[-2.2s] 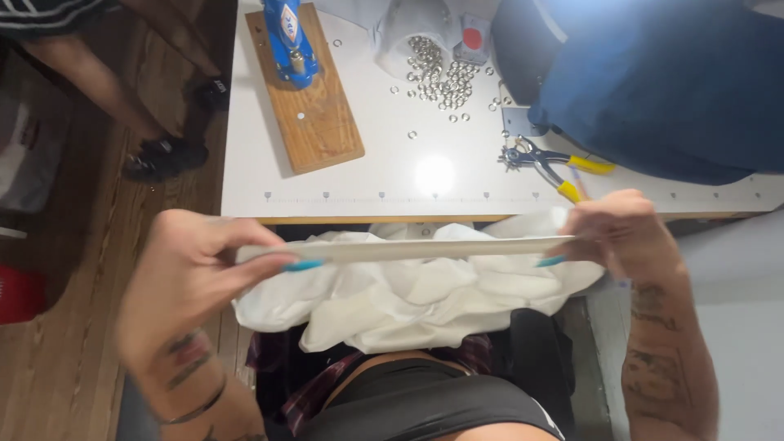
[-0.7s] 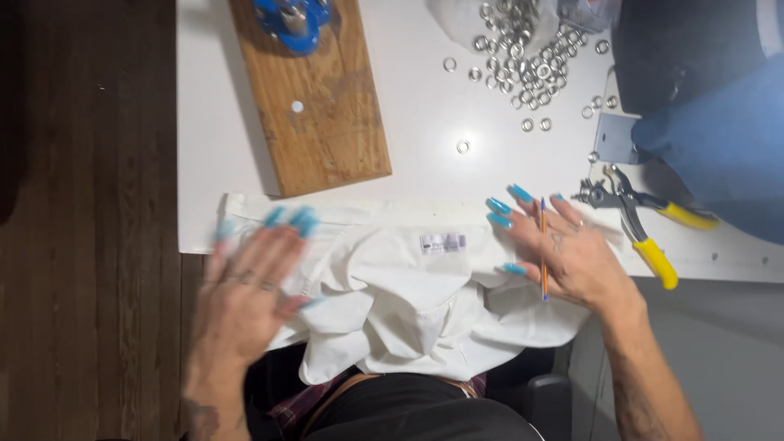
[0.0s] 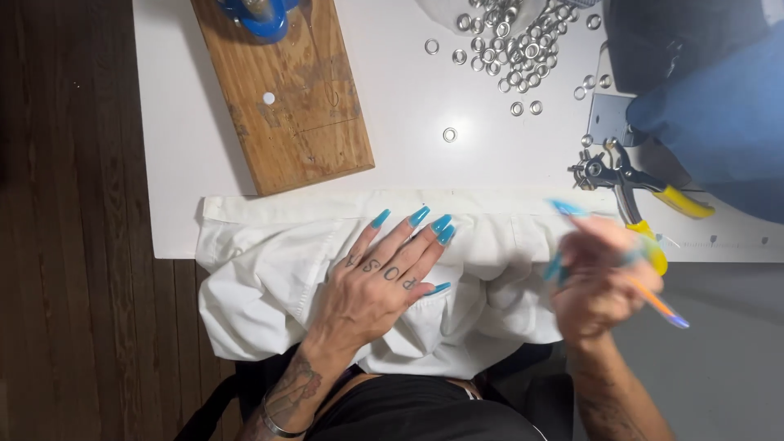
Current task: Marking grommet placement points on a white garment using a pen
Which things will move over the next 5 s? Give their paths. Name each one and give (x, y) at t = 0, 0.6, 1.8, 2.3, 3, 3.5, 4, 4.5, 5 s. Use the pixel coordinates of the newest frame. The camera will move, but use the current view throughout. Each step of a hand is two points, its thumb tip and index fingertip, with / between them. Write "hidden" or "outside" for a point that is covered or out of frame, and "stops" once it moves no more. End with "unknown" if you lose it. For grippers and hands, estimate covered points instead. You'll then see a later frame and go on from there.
white garment: (404, 276) (394, 264) stops
orange ballpoint pen: (631, 278) (520, 213) (511, 212) (550, 197) (541, 213) stops
left hand: (439, 286)/(444, 240) (430, 270)/(435, 236) (429, 267)/(434, 234) stops
right hand: (625, 275)/(573, 221) (487, 200)/(497, 210) (477, 203)/(487, 210) (516, 184)/(525, 194) (507, 204)/(513, 209) stops

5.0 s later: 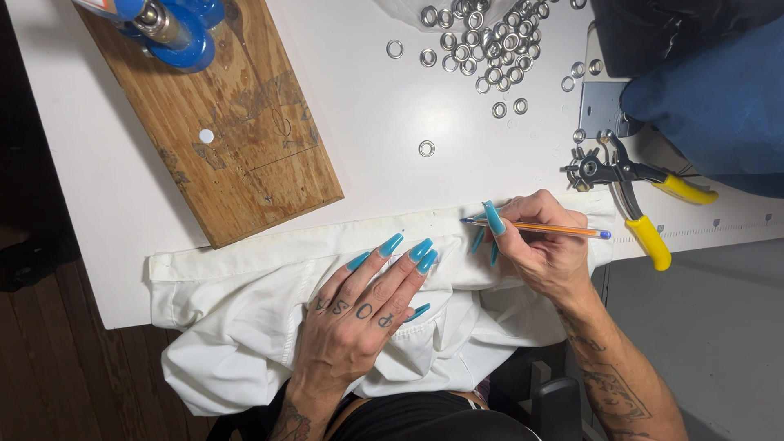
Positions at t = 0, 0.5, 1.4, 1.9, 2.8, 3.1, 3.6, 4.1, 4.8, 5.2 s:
orange ballpoint pen: (535, 227) (579, 221) (567, 218) (567, 220) (566, 218) (612, 219) (598, 221) stops
right hand: (495, 221)/(505, 226) (535, 205)/(547, 214) (526, 212)/(534, 218) (525, 211)/(533, 219) (525, 210)/(534, 218) (568, 199)/(577, 212) (559, 208)/(568, 219) stops

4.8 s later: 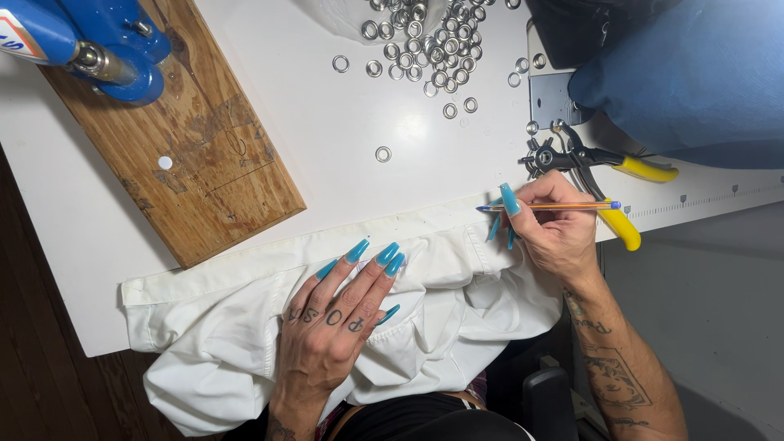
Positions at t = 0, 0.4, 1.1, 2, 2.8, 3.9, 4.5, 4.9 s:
white garment: (344, 306) (345, 306) (317, 315) (305, 319) (297, 316) stops
orange ballpoint pen: (548, 207) (548, 207) (566, 183) (524, 249) (496, 221) (509, 215) stops
left hand: (378, 306)/(389, 274) (379, 307)/(390, 275) (315, 326)/(330, 287) (431, 306)/(436, 269) (418, 306)/(410, 275) stops
right hand: (509, 200)/(518, 205) (509, 199)/(520, 207) (549, 176)/(551, 187) (510, 247)/(493, 216) (469, 216)/(473, 219) (477, 207)/(484, 216) stops

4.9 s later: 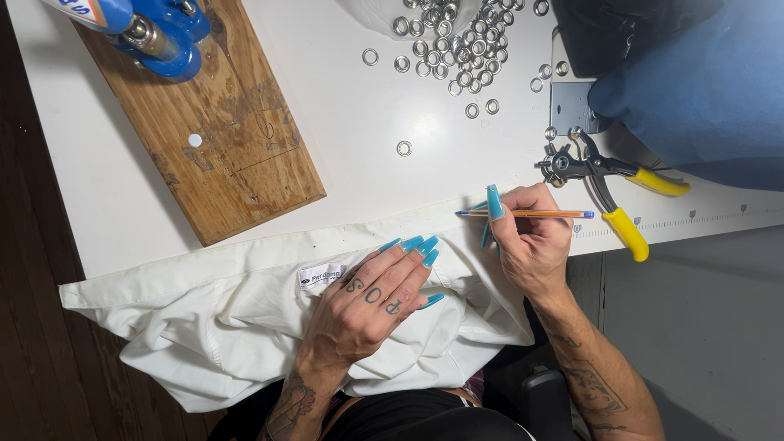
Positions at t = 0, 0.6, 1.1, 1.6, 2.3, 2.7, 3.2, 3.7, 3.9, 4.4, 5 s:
orange ballpoint pen: (524, 213) (524, 215) (572, 210) (501, 222) (495, 222) (573, 200) (573, 205) (560, 206) stops
right hand: (494, 205)/(499, 214) (492, 203)/(498, 213) (552, 197)/(552, 208) (468, 216)/(469, 220) (463, 214)/(464, 217) (549, 184)/(551, 197) (555, 186)/(552, 199) (532, 190)/(534, 204) stops

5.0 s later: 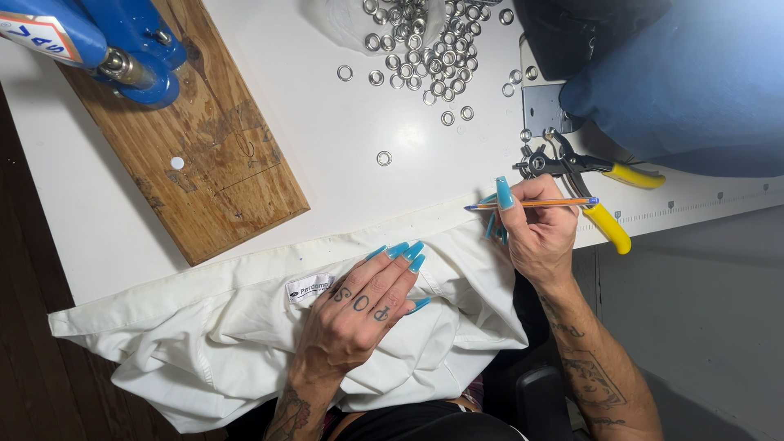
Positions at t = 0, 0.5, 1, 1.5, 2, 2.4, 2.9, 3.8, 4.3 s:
white garment: (306, 312) (307, 312) (309, 313) (345, 329) (352, 336) (344, 348) (333, 329) (326, 311) (328, 311)
orange ballpoint pen: (532, 203) (532, 203) (535, 255) (529, 247) (437, 289) (512, 282) (387, 292) (376, 307) (373, 301)
left hand: (414, 304)/(412, 270) (415, 304)/(413, 270) (419, 303)/(416, 270) (351, 346)/(344, 320) (204, 365)/(194, 318) (340, 355)/(330, 307) (322, 342)/(318, 298) (304, 335)/(312, 291) (304, 337)/(313, 290)
right hand: (504, 192)/(507, 206) (503, 191)/(508, 207) (530, 255)/(516, 220) (511, 269)/(507, 212) (418, 320)/(390, 271) (508, 307)/(476, 240) (375, 291)/(372, 279) (360, 301)/(365, 288) (363, 289)/(365, 278)

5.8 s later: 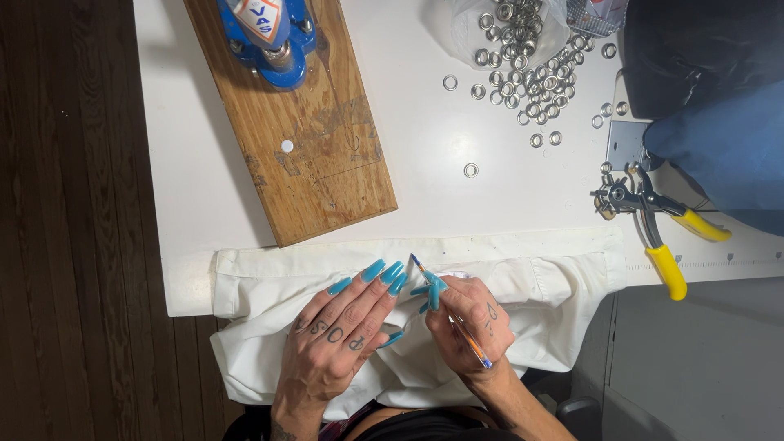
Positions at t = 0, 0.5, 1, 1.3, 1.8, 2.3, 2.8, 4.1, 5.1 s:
orange ballpoint pen: (451, 311) (452, 310) (480, 300) (438, 315) (420, 315) (418, 312) (418, 311) (375, 317) (379, 314)
left hand: (384, 337)/(393, 293) (385, 338)/(393, 294) (349, 353)/(345, 307) (318, 351)/(316, 295) (312, 351)/(315, 298) (311, 351)/(314, 297) (311, 352)/(315, 297) (307, 350)/(308, 300) (306, 347)/(308, 300)
right hand: (438, 298)/(441, 292) (439, 299)/(444, 294) (466, 289)/(474, 285) (433, 312)/(436, 302) (411, 307)/(417, 296) (412, 306)/(413, 294) (414, 305)/(415, 295) (371, 312)/(365, 308) (375, 307)/(373, 305)

